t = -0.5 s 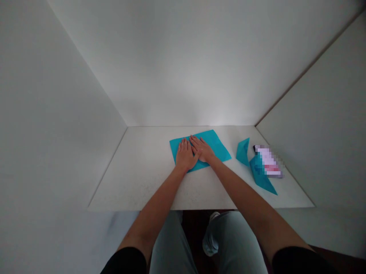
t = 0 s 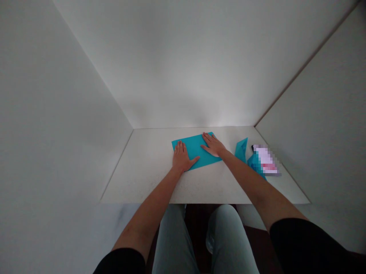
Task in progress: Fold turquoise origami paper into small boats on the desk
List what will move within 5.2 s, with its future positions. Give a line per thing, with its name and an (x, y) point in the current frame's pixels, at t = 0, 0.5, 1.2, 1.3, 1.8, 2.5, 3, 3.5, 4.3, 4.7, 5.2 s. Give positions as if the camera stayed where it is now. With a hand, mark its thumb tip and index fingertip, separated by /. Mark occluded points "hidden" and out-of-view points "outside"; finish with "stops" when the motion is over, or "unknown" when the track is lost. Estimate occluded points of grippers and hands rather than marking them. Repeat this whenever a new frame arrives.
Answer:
turquoise paper sheet: (198, 151) (199, 150) (197, 150) (198, 150) (195, 151) (150, 165) (141, 167) stops
turquoise origami paper boat: (256, 165) (256, 165) (256, 165) (256, 165) (256, 165) (256, 165) (260, 171) (241, 175) (204, 176) (205, 180) (205, 182)
left hand: (198, 156)/(183, 143) (200, 158)/(183, 143) (199, 158)/(182, 143) (198, 157)/(182, 143) (193, 156)/(178, 145) (159, 178)/(146, 168) (151, 182)/(141, 171) (171, 179)/(163, 165) (194, 182)/(193, 172) (193, 178)/(194, 174) (195, 177)/(194, 175)
right hand: (201, 145)/(202, 135) (203, 140)/(203, 131) (206, 140)/(205, 131) (208, 140)/(207, 131) (229, 194)/(224, 177) (278, 255)/(271, 239) (257, 182)/(260, 177) (249, 195)/(243, 190) (215, 177)/(214, 170) (217, 179)/(214, 174) (216, 178)/(215, 179)

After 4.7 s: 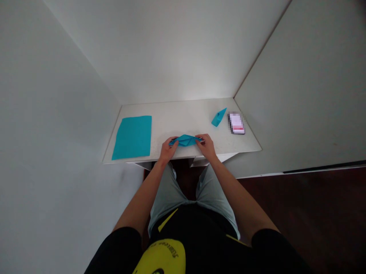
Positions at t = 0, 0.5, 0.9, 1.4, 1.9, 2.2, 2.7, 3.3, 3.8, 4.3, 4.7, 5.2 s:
left hand: (178, 141)/(179, 138) (178, 139)/(179, 139) (178, 138)/(177, 142) (182, 144)/(178, 141) (177, 140)/(175, 140) (180, 145)/(182, 142) (181, 145)/(183, 141) (184, 147)/(183, 139) (186, 148)/(184, 139) (185, 146)/(182, 135) (178, 140)/(181, 138) (182, 145)/(183, 140)
right hand: (197, 140)/(195, 137) (195, 139)/(196, 141) (197, 137)/(197, 139) (197, 138)/(197, 139) (198, 138)/(199, 139) (202, 136)/(204, 137) (208, 134)/(209, 136) (198, 150)/(200, 147) (189, 149)/(192, 148) (192, 147)/(190, 147) (189, 158)/(188, 150) (191, 155)/(189, 150)

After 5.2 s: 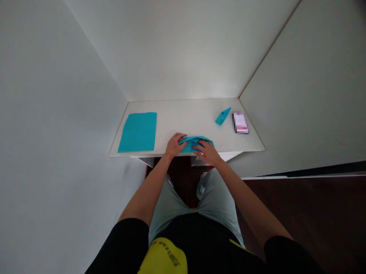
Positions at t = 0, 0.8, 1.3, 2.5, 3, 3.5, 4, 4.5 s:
left hand: (186, 142)/(187, 137) (185, 143)/(187, 139) (184, 141)/(185, 136) (200, 136)/(199, 133) (191, 123)/(193, 127) (174, 122)/(175, 125) (169, 121)/(169, 123) (197, 143)/(193, 131)
right hand: (194, 152)/(193, 147) (202, 141)/(201, 137) (205, 139)/(206, 135) (203, 143)/(200, 134) (205, 142)/(201, 136) (208, 139)/(205, 135) (209, 137)/(207, 135) (206, 131)/(206, 126)

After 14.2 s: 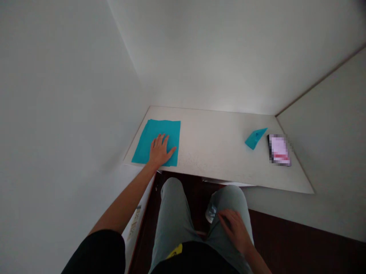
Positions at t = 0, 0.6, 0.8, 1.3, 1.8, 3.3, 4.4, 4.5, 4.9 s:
turquoise origami paper boat: (255, 139) (255, 138) (254, 138) (229, 134) (223, 144) (213, 163) stops
left hand: (172, 146)/(166, 134) (176, 149)/(170, 137) (175, 149)/(170, 138) (174, 148)/(170, 137) (172, 146)/(168, 138) (205, 157)/(204, 156) (209, 162)/(207, 152) stops
right hand: (220, 216)/(217, 216) (246, 145)/(250, 141) (245, 148)/(243, 144) (238, 149)/(235, 147) (239, 150)/(233, 148) (222, 150)/(222, 155) (212, 159)/(214, 162) (210, 158)/(214, 162) (214, 153)/(214, 159)

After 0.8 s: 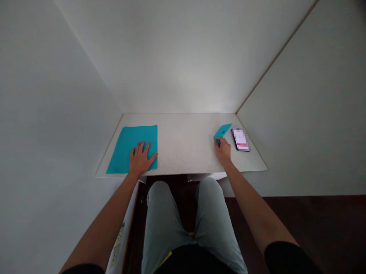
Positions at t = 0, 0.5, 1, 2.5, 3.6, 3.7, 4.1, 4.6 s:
turquoise origami paper boat: (222, 132) (202, 132) (198, 141) (191, 159) stops
left hand: (155, 153)/(148, 142) (153, 152)/(148, 142) (151, 151)/(146, 143) (183, 155)/(183, 155) (187, 159)/(185, 151) stops
right hand: (216, 142)/(215, 139) (211, 144)/(208, 142) (211, 144)/(207, 144) (197, 146)/(198, 151) (189, 156)/(192, 159) (188, 155)/(192, 158) (191, 151)/(192, 156) (188, 149)/(192, 155)

